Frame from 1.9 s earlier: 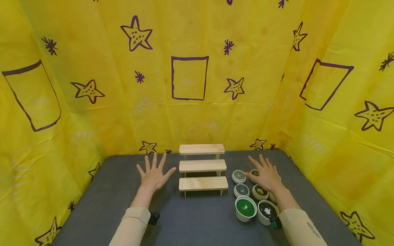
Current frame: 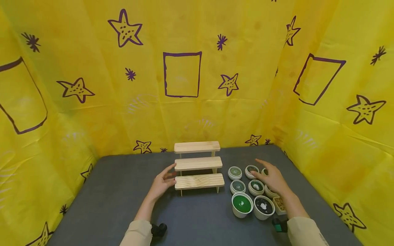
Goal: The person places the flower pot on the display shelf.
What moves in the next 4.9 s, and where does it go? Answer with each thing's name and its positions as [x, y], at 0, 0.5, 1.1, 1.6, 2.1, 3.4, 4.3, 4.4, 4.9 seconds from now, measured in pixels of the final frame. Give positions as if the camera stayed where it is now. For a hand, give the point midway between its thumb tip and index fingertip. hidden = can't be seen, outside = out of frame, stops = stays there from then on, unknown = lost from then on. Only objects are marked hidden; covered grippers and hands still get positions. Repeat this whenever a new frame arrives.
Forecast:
square white pot with pebbles: [280, 206] [280, 206] [280, 206] [280, 206] hidden [281, 191] [256, 161] [252, 159] [234, 149]
right hand: [253, 166] [268, 177] [286, 195] [288, 202] unknown

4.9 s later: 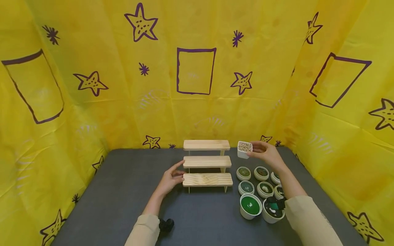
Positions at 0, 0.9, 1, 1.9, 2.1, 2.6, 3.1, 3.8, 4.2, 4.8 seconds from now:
square white pot with pebbles: [244, 150] [207, 140] [204, 139] [191, 140] stops
right hand: [247, 148] [209, 138] [205, 137] [192, 137] [193, 137] [193, 137] [194, 136] [210, 135] [221, 139] [243, 157]

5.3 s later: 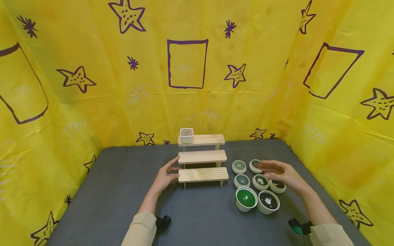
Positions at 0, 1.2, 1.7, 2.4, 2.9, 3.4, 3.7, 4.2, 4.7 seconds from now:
tapered white pot with black filling: [268, 202] [268, 202] [268, 202] [268, 202] [269, 202] [271, 198] [271, 194] [270, 188] [264, 180]
right hand: [262, 169] [272, 195] [271, 201] [270, 201] [270, 201] [272, 197] [273, 193] [272, 187] [266, 178]

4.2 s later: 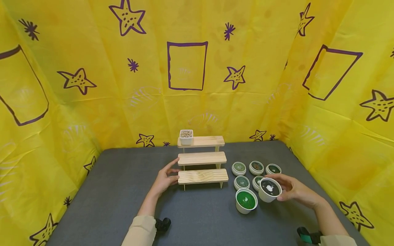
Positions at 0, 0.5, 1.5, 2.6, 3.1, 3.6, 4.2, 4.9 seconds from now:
tapered white pot with black filling: [270, 190] [264, 182] [242, 162] [217, 140] [208, 138] [207, 135] stops
right hand: [271, 188] [266, 180] [243, 160] [217, 137] [207, 134] [206, 131] stops

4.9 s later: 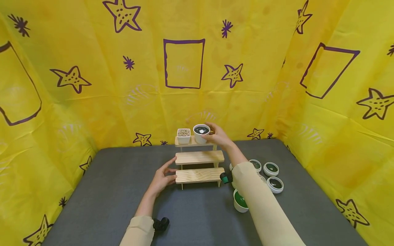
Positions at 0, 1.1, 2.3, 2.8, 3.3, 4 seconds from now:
right hand: [201, 130] [203, 129] [227, 139] [231, 150] [234, 162] [244, 181]

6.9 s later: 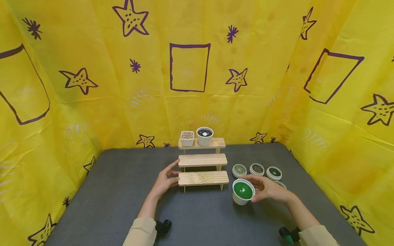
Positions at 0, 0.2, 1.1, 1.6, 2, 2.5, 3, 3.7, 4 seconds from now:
tapered white pot with green filling: [243, 192] [241, 187] [233, 152] [229, 142] [227, 138] [226, 137] [224, 137] [222, 136] [221, 136]
right hand: [244, 190] [243, 185] [235, 151] [230, 139] [228, 135] [227, 135] [226, 134] stops

